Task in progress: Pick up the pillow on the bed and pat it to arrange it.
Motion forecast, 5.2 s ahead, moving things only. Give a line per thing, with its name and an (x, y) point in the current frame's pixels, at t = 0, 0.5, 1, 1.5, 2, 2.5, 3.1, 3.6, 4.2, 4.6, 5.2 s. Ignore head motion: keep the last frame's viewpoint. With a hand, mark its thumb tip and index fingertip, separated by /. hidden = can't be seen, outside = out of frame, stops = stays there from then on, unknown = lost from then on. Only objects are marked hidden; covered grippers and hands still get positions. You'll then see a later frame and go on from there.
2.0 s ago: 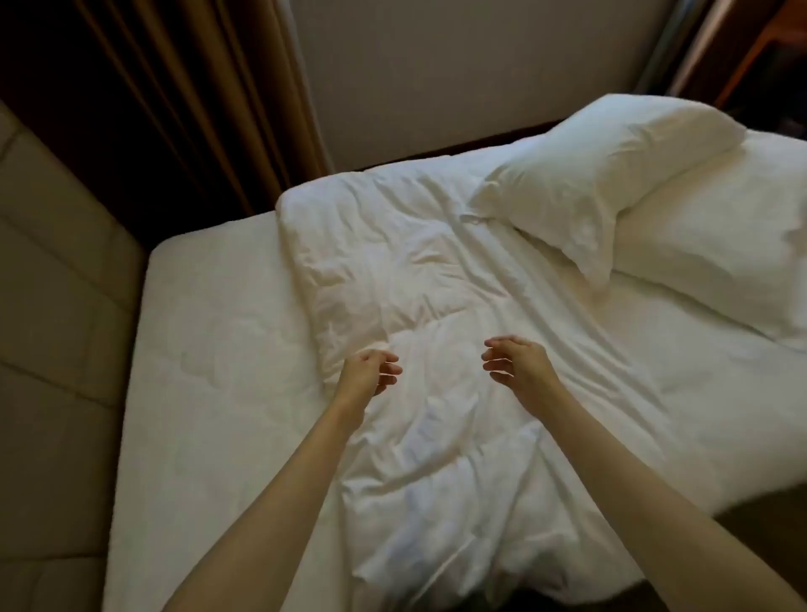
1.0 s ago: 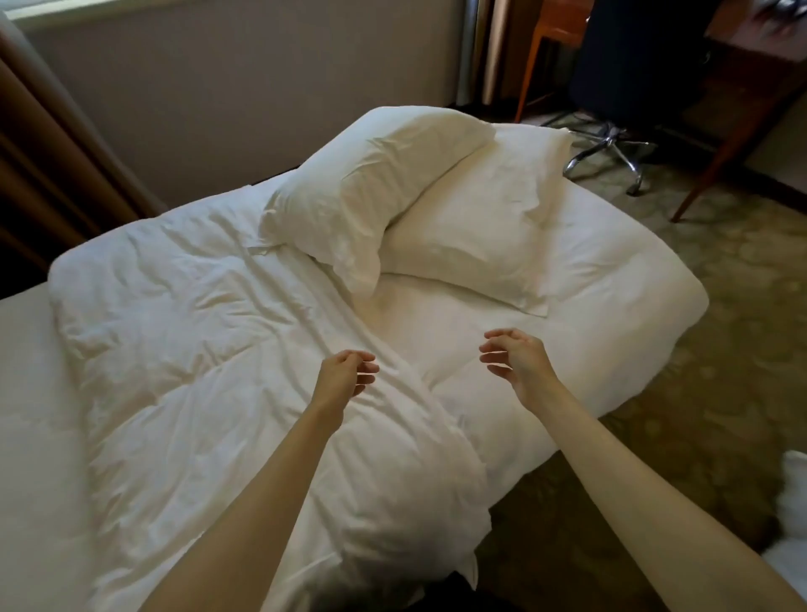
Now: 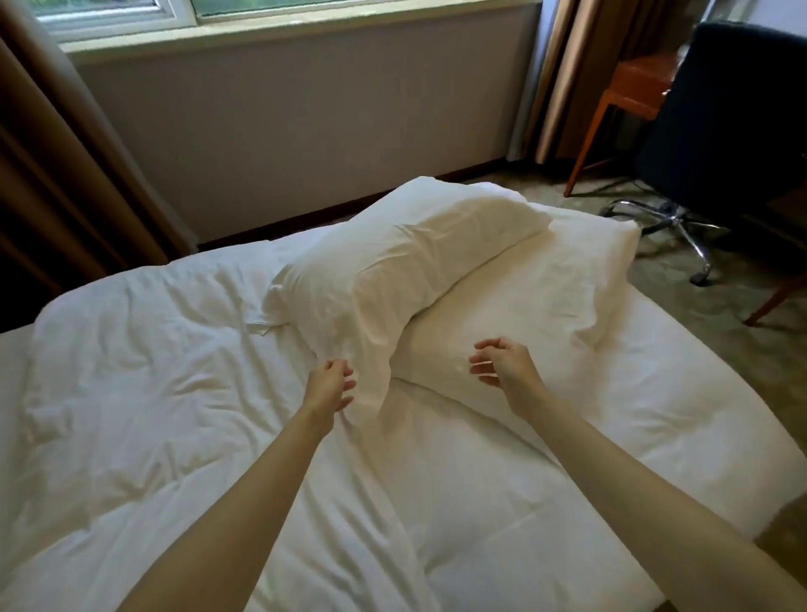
plump white pillow: (397, 259) (408, 250) (405, 252) (404, 267) (346, 342) (290, 479) (310, 473) (313, 467) (247, 542) outside outside
left hand: (342, 365)/(350, 365) (338, 324)/(330, 346) (335, 328)/(336, 345) (333, 338)/(328, 335) (211, 447)/(207, 442) outside (159, 448)/(174, 438) (228, 422)/(227, 436) (89, 486)/(120, 497) outside outside
right hand: (483, 355)/(476, 348) (453, 284)/(453, 292) (417, 283)/(410, 287) (436, 287)/(437, 299) (372, 374)/(375, 382) (288, 601)/(298, 606) (296, 494)/(312, 506) (312, 491)/(342, 495) (296, 530)/(284, 523) outside outside

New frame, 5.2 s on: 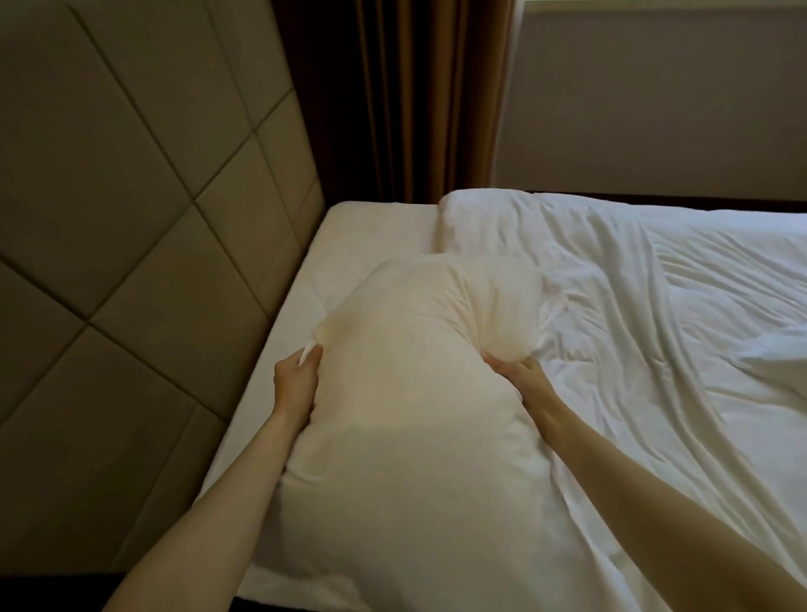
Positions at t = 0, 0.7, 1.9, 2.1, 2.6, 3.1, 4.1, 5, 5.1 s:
plump white pillow: (410, 410) (345, 287) (318, 260) (316, 261) (320, 260) (320, 259) (321, 219) (332, 233) (331, 233)
left hand: (322, 348)/(323, 359) (244, 181)/(258, 186) (272, 190)/(266, 188) (272, 214)/(264, 211) (290, 203)/(265, 198) (278, 193)/(285, 197) (283, 130)/(281, 127) (257, 197)/(257, 194) (257, 196)/(256, 193)
right hand: (481, 354)/(482, 348) (395, 209)/(399, 209) (395, 219)/(391, 215) (400, 229)/(394, 225) (379, 239)/(377, 236) (362, 247)/(379, 250) (353, 187)/(354, 194) (385, 208)/(376, 204) (385, 205)/(376, 199)

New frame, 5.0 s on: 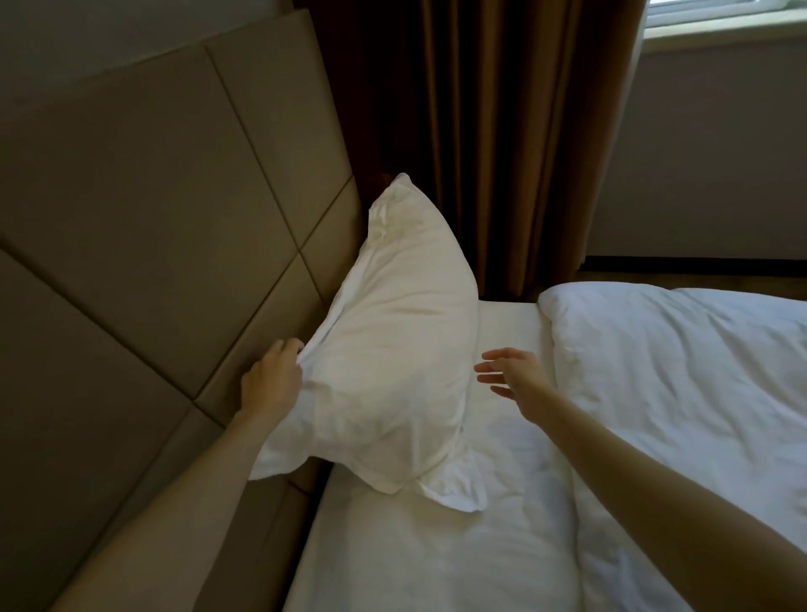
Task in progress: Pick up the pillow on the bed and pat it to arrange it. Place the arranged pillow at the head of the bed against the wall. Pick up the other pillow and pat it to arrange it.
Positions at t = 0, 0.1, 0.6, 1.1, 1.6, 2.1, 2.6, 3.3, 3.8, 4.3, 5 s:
plump white pillow: (397, 351) (396, 353) (398, 333) stops
left hand: (299, 360)/(300, 351) (299, 362)/(298, 356) (335, 416)/(362, 418) outside outside unknown
right hand: (497, 370)/(482, 362) (502, 372)/(488, 364) (610, 447)/(579, 438) outside unknown

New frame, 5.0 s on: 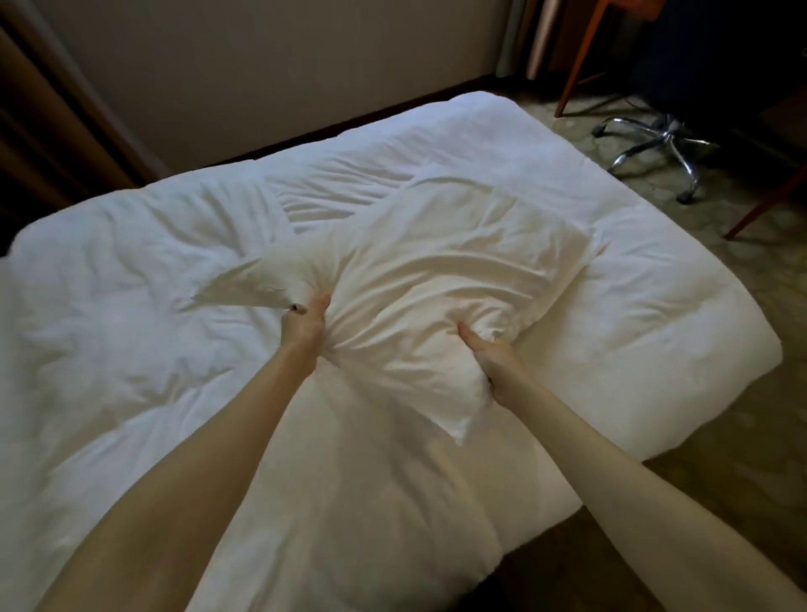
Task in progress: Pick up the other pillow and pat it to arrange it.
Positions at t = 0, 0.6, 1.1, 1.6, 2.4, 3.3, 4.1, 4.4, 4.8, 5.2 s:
flatter white pillow: (429, 284) (258, 433) (266, 444) (292, 436) (299, 443) outside outside outside outside outside
left hand: (326, 293)/(319, 302) (19, 534)/(35, 533) (57, 528)/(69, 534) (46, 521)/(66, 517) (82, 489)/(85, 495) outside unknown
right hand: (456, 321)/(458, 334) (181, 579)/(225, 608) (315, 503)/(317, 505) (240, 366)/(247, 347) (262, 367)/(262, 361) outside outside outside outside outside

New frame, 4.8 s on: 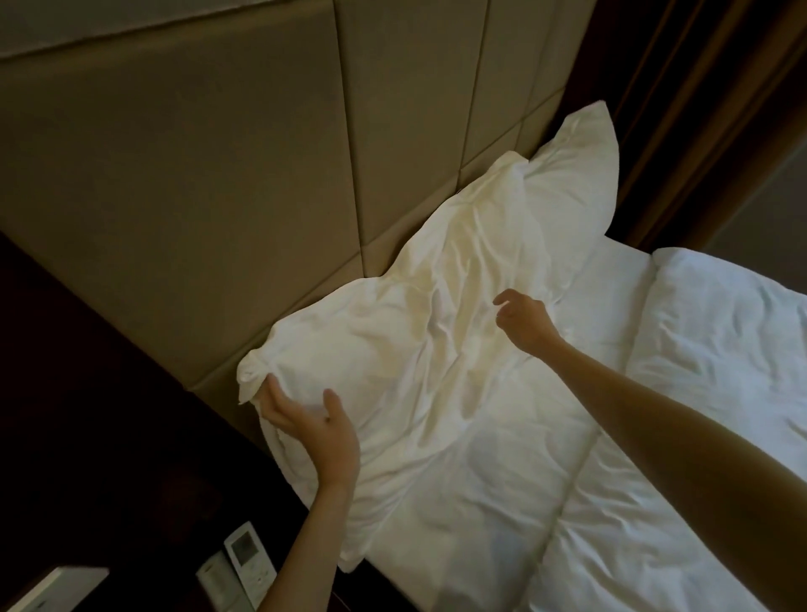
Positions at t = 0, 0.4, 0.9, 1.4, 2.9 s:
flatter white pillow: (410, 347) (416, 346) (421, 345) (414, 359) (448, 321)
left hand: (327, 391)/(277, 372) (397, 318)/(382, 289) (395, 274)/(382, 276) (364, 324)/(355, 304) (470, 248)/(469, 216)
right hand: (505, 315)/(495, 305) (524, 347)/(515, 341) (543, 369)/(533, 363) (556, 364)/(544, 357) (522, 327)/(524, 320)

